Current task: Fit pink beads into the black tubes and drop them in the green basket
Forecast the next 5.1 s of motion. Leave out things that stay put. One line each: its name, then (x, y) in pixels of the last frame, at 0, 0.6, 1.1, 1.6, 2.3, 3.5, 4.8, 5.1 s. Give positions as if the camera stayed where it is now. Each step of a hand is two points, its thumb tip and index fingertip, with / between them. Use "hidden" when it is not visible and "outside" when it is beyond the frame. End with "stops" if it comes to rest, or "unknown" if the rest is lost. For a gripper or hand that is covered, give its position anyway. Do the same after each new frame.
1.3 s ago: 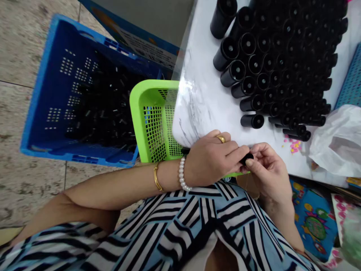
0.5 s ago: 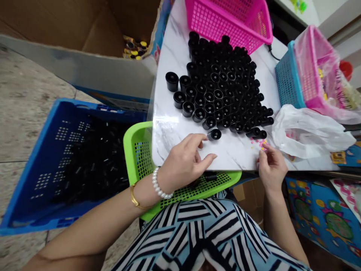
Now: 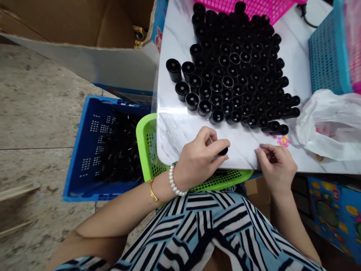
black tube: (223, 151) (225, 153) (225, 156) (220, 173) (211, 172) hidden hidden hidden
pink bead: hidden (227, 156) (225, 164) (222, 172) hidden hidden hidden hidden
left hand: (226, 152)/(226, 146) (227, 155)/(224, 148) (225, 154)/(223, 151) (223, 175)/(223, 167) (222, 172)/(222, 170) (218, 157)/(220, 154) (216, 143)/(215, 120) (216, 132)/(218, 118)
right hand: (259, 149)/(261, 147) (224, 155)/(230, 154) (222, 150)/(233, 152) (250, 156)/(250, 159) (300, 169)/(299, 164) (278, 150)/(277, 145) (242, 166)/(250, 156) (229, 172)/(225, 173)

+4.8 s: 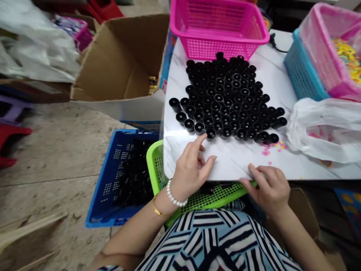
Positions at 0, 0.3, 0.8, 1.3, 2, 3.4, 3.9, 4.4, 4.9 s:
black tube: (210, 134) (211, 136) (222, 165) (223, 166) (224, 167) hidden hidden hidden hidden
yellow bead: hidden hidden (233, 165) (225, 168) (228, 166) hidden hidden hidden hidden
left hand: (212, 157)/(208, 137) (212, 147)/(212, 135) (221, 166)/(223, 155) (222, 168)/(220, 165) (221, 169)/(221, 164) (175, 91)/(185, 92) (206, 134)/(207, 125) (215, 146)/(216, 133) (229, 160)/(225, 139)
right hand: (244, 178)/(248, 166) (230, 184)/(225, 184) (233, 165)/(233, 165) (227, 168)/(225, 166) (222, 164)/(228, 160) (205, 212)/(205, 213) (216, 214)/(210, 214) (211, 158)/(219, 136) (231, 176)/(242, 154)

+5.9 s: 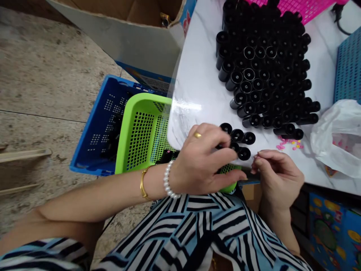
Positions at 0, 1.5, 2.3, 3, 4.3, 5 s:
black tube: (243, 154) (272, 155) (249, 178) (253, 168) (255, 173) (249, 169)
left hand: (246, 177)/(231, 160) (243, 151)/(246, 149) (244, 176)/(250, 165) (247, 170)/(251, 156) (255, 173)/(253, 163) (250, 168)/(250, 158)
right hand: (256, 159)/(260, 155) (264, 157)/(272, 139) (263, 171)/(265, 156) (259, 172)/(261, 169) (252, 166)/(259, 164) (252, 162)/(258, 163)

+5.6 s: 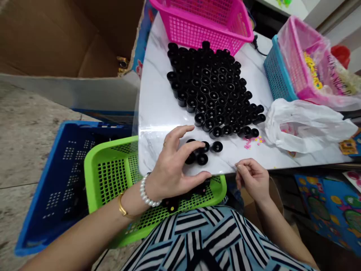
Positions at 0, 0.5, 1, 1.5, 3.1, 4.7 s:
black tube: (202, 159) (206, 166) (209, 165) (212, 163) (213, 167) (213, 166)
left hand: (208, 170)/(204, 147) (208, 170)/(214, 156) unknown
right hand: (238, 168)/(237, 170) (252, 151)/(249, 146) unknown

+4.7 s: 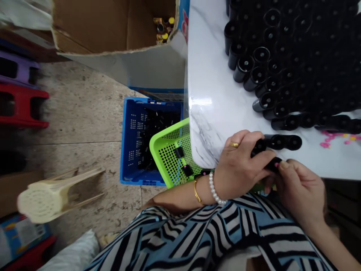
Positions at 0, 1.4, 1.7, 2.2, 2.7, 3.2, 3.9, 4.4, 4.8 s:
black tube: (259, 145) (259, 145) (259, 145) (259, 145) (259, 145) (259, 145) (259, 145) (259, 145) (273, 151)
left hand: (276, 164)/(274, 151) (272, 163)/(275, 153) (276, 166)/(274, 152) (277, 166)/(273, 153) (279, 165)/(273, 153) (265, 170)/(275, 154) (277, 219)/(268, 200) (287, 231)/(271, 199) (278, 159)/(280, 141)
right hand: (280, 165)/(284, 184) (278, 166)/(282, 164) (280, 168)/(280, 162) (280, 169)/(277, 165) (275, 163)/(284, 165) (276, 173)/(278, 163) (356, 145)/(360, 140) (324, 144)/(328, 141) (337, 146)/(335, 141)

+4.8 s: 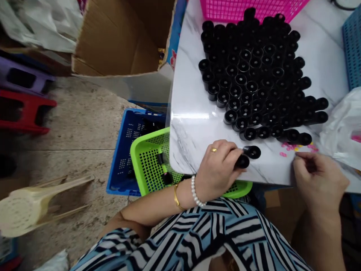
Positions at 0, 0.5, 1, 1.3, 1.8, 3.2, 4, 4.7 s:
black tube: (241, 161) (238, 165) (244, 169) (245, 169) (247, 171) (241, 171) (243, 174) (246, 177)
left hand: (245, 168)/(243, 152) (244, 169)/(242, 152) (247, 172)/(244, 160) (246, 171)/(243, 161) (246, 174)/(242, 165) (239, 173)/(242, 166) (241, 176)/(243, 167) (243, 178)/(243, 170)
right hand: (299, 158)/(298, 154) (283, 156)/(285, 153) (252, 177)/(249, 173) (248, 170)/(248, 169) (255, 167)/(262, 170) (279, 159)/(280, 155) (261, 190)/(259, 189) (242, 173)/(252, 173)

